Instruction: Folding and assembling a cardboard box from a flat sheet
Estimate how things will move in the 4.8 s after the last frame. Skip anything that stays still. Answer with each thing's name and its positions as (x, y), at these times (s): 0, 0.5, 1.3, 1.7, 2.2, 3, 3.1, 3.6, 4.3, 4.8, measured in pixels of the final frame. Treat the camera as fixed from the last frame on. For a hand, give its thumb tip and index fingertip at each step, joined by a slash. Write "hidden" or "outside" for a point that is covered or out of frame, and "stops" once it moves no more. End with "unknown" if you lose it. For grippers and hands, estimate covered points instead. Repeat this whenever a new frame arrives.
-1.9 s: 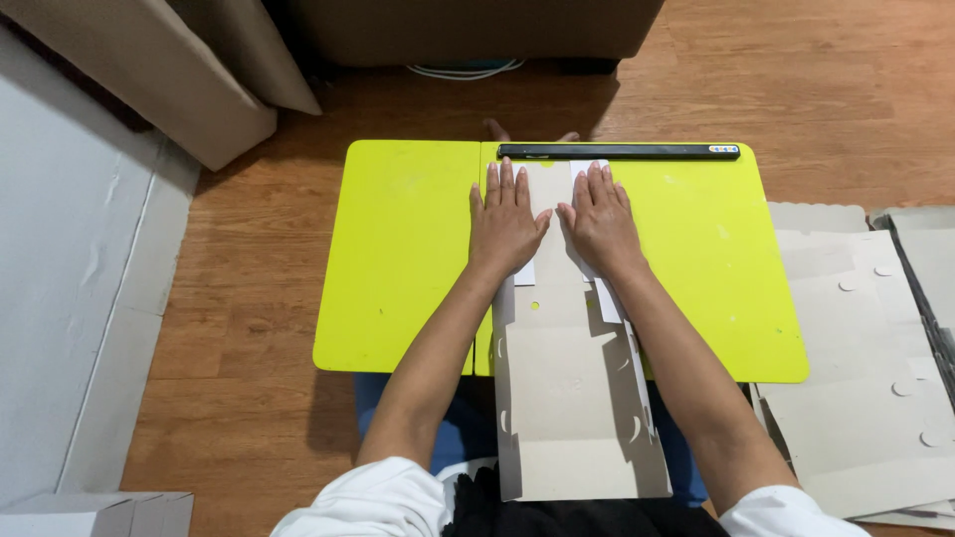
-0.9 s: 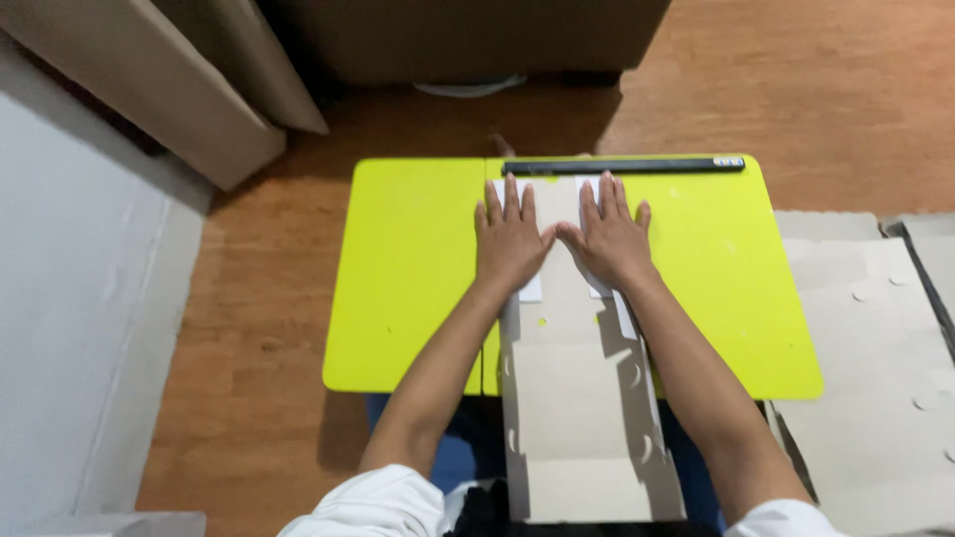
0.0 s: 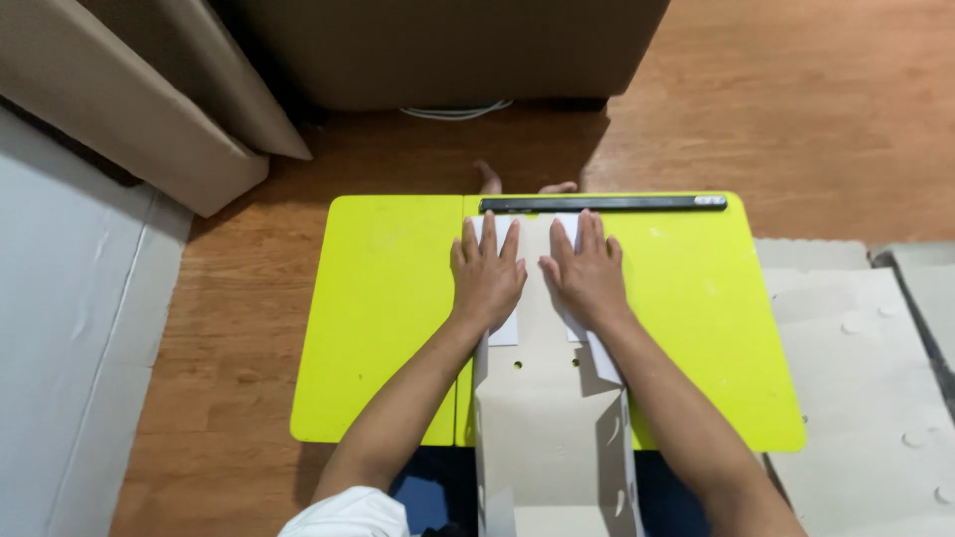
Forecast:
white cardboard box blank: (548, 367) (543, 373) (538, 325) (542, 320) (535, 316) stops
left hand: (520, 261)/(515, 224) (479, 255)/(479, 207) (429, 228)/(430, 177) (430, 214)/(412, 168) (511, 459)/(455, 393) (517, 469)/(503, 426) (509, 465)/(510, 426) (502, 452)/(514, 436) (479, 421)/(476, 409) (479, 394)/(464, 401)
right hand: (540, 256)/(555, 223) (592, 243)/(585, 202) (614, 216)/(635, 178) (584, 242)/(592, 193) (609, 239)/(599, 200) (649, 465)/(669, 418) (638, 455)/(652, 420) (634, 445)/(629, 424) (622, 448)/(605, 405) (624, 444)/(621, 417)

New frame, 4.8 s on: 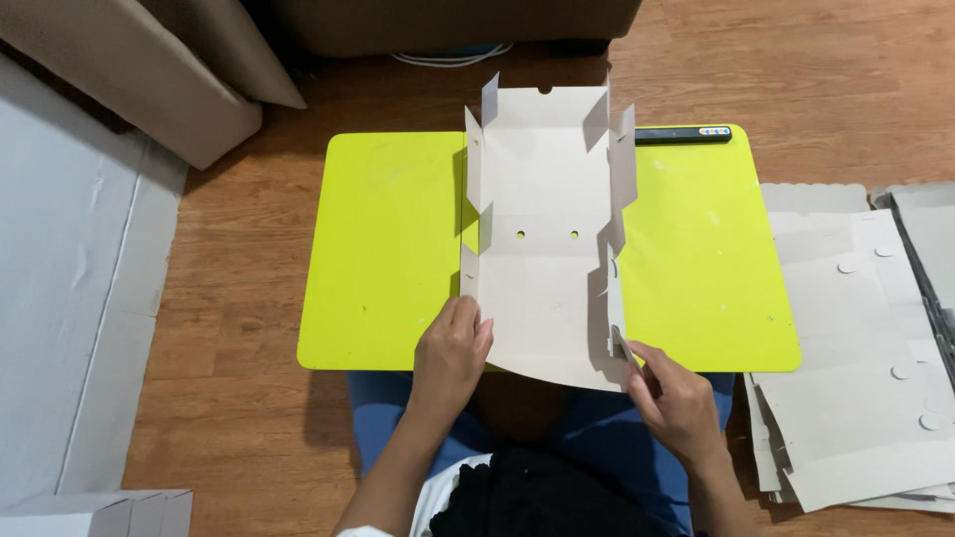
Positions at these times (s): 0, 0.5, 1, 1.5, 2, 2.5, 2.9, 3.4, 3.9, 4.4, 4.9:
white cardboard box blank: (548, 239) (549, 231) (554, 226) (554, 221) (554, 218) (555, 217) (549, 219) (548, 210) (543, 207) (553, 205) (554, 192)
left hand: (489, 322)/(474, 328) (485, 315)/(494, 287) (499, 309)/(481, 302) (524, 326)/(525, 303) (647, 369)/(649, 369) (646, 380)/(641, 388) (628, 358)/(652, 335) (603, 305)/(612, 296) (600, 335)/(615, 313) (596, 352)/(610, 351) (609, 293)/(617, 284)
right hand: (632, 370)/(629, 345) (625, 299)/(606, 279) (638, 295)/(635, 299) (654, 288)/(644, 285) (654, 291)/(643, 288) (650, 283)/(644, 265) (647, 322)/(636, 294) (629, 335)/(630, 302) (630, 293)/(614, 291) (647, 287)/(635, 288) (636, 288)/(640, 259)

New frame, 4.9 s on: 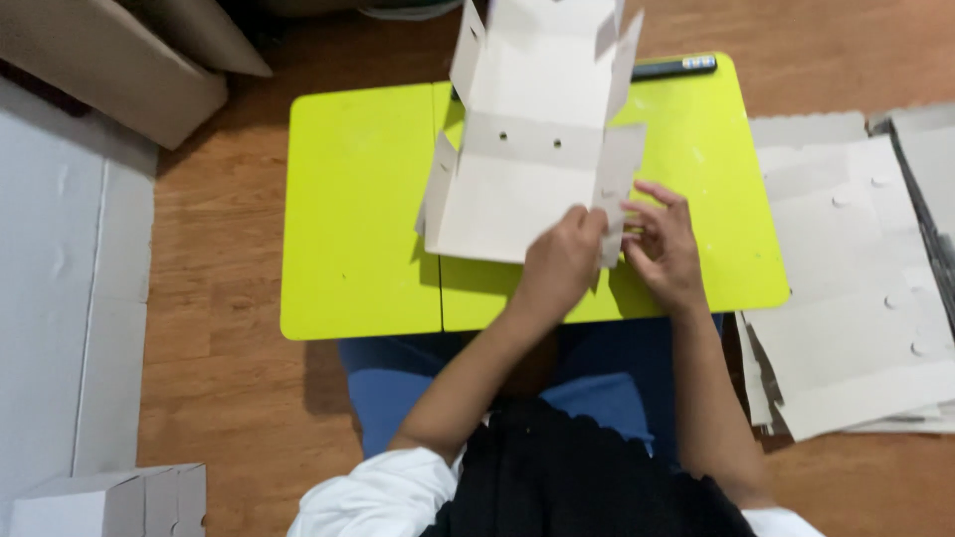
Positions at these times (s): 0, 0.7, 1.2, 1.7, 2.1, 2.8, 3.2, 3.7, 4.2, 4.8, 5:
white cardboard box blank: (531, 142) (531, 131) (530, 132) (542, 126) (540, 124) (539, 123) (541, 125) (544, 130) (552, 145) (561, 149) (563, 150)
left hand: (593, 244)/(600, 234) (581, 220)/(589, 205) (578, 222)/(580, 197) (587, 224)/(589, 221) (595, 244)/(597, 230) (594, 250)/(600, 221) (606, 254)/(610, 226) (551, 232)/(568, 208) (493, 234)/(499, 218) (512, 264)/(508, 244) (529, 267)/(522, 245)
right hand: (623, 238)/(625, 206) (608, 234)/(627, 205) (602, 233)/(625, 202) (593, 232)/(624, 194) (588, 232)/(622, 193) (607, 227)/(610, 229) (620, 226)/(616, 229) (617, 235)/(618, 230) (645, 232)/(651, 216) (535, 258)/(524, 237) (550, 256)/(539, 242)

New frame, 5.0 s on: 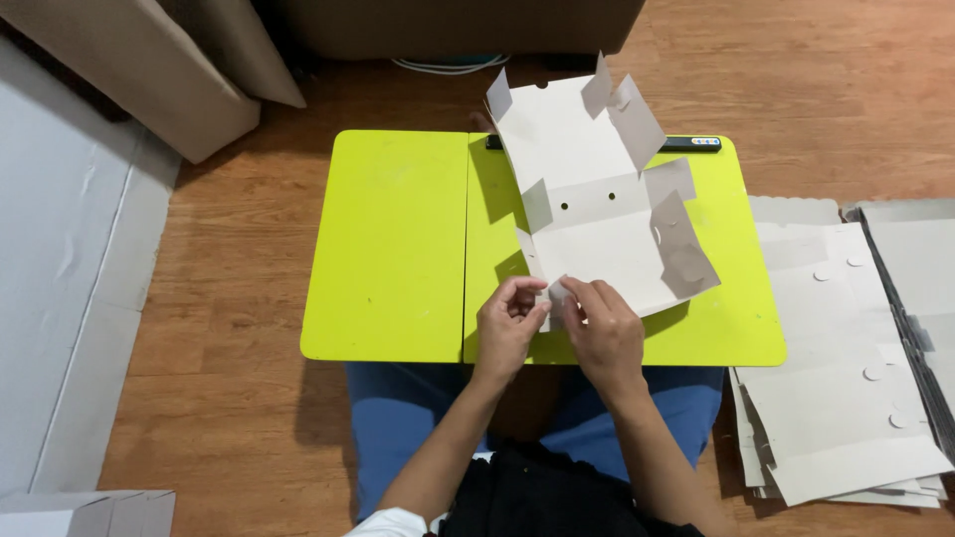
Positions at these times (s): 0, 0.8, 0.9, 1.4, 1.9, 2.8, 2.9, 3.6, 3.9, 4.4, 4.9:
white cardboard box blank: (591, 203) (605, 194) (608, 191) (607, 192) (602, 194) (593, 195) (592, 195) (586, 199) (586, 200) (559, 212) (559, 212)
left hand: (549, 306)/(544, 284) (572, 296)/(566, 267) (578, 293)/(572, 266) (592, 300)/(590, 270) (586, 298)/(588, 271) (571, 294)/(569, 265) (568, 291)/(565, 265) (561, 288)/(548, 257) (558, 286)/(553, 259) (512, 300)/(503, 277) (498, 305)/(496, 303)
right hand: (571, 297)/(564, 283) (595, 307)/(612, 276) (599, 305)/(613, 279) (614, 305)/(618, 284) (605, 304)/(611, 279) (585, 298)/(582, 278) (580, 299)/(577, 279) (572, 300)/(572, 279) (563, 305)/(555, 282) (515, 341)/(504, 302) (646, 302)/(647, 290)

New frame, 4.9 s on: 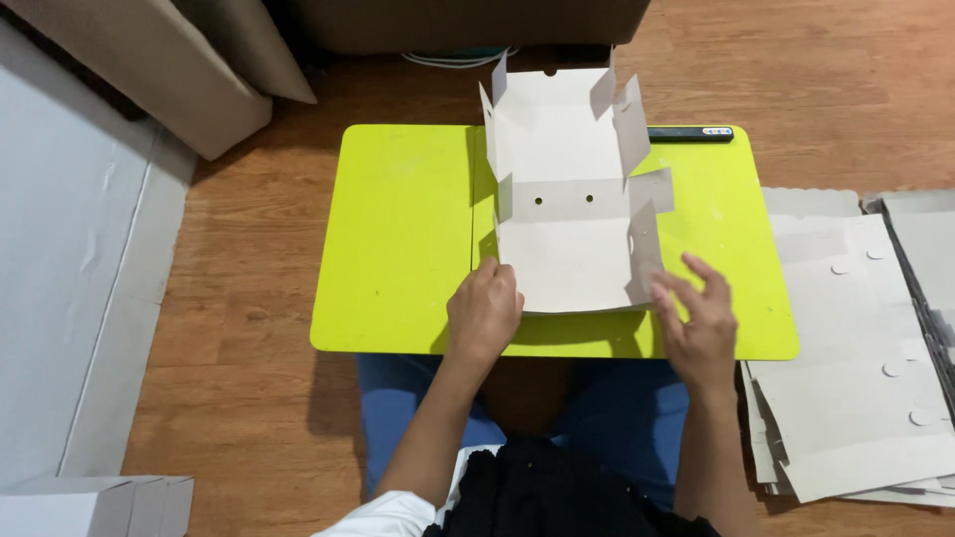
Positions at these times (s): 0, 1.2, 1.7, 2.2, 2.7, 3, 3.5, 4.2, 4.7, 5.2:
white cardboard box blank: (567, 198) (561, 203) (561, 206) (561, 207) (562, 210) (561, 211) (560, 210) (555, 208) (544, 210) (570, 207)
left hand: (505, 293)/(504, 290) (487, 276)/(491, 279) (490, 287)/(494, 275) (482, 283)/(491, 272) (486, 288)/(490, 277) (489, 291)/(495, 279) (556, 251)/(556, 213) (650, 186)/(641, 191) (597, 182)/(602, 188) (636, 253)/(640, 235)
right hand: (654, 288)/(656, 276) (641, 255)/(625, 251) (639, 258)/(622, 250) (639, 262)/(623, 257) (641, 262)/(623, 258) (640, 262)/(623, 260) (638, 264)/(622, 261) (637, 263)/(623, 269) (632, 266)/(619, 271) (643, 250)/(671, 232)

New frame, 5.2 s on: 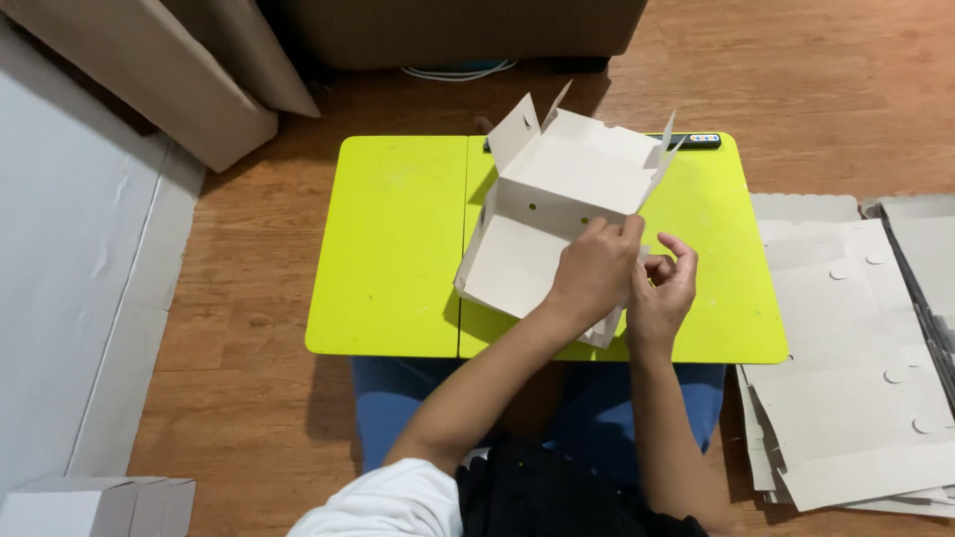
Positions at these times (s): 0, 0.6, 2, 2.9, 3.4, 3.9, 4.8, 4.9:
white cardboard box blank: (561, 215) (556, 218) (541, 211) (532, 235) (565, 245) (600, 269) (604, 283) (606, 285)
left hand: (625, 260)/(629, 242) (604, 270)/(608, 258) (593, 264)/(602, 232) (464, 229)/(448, 190) (488, 262)/(497, 231) (523, 298)/(535, 272) (520, 299)/(513, 296) (521, 294)/(513, 294)
right hand: (634, 257)/(662, 239) (614, 264)/(645, 240) (617, 250)/(634, 233) (605, 263)/(610, 249) (585, 262)/(589, 244) (543, 270)/(546, 254) (534, 294)/(521, 257) (534, 295)/(521, 259)

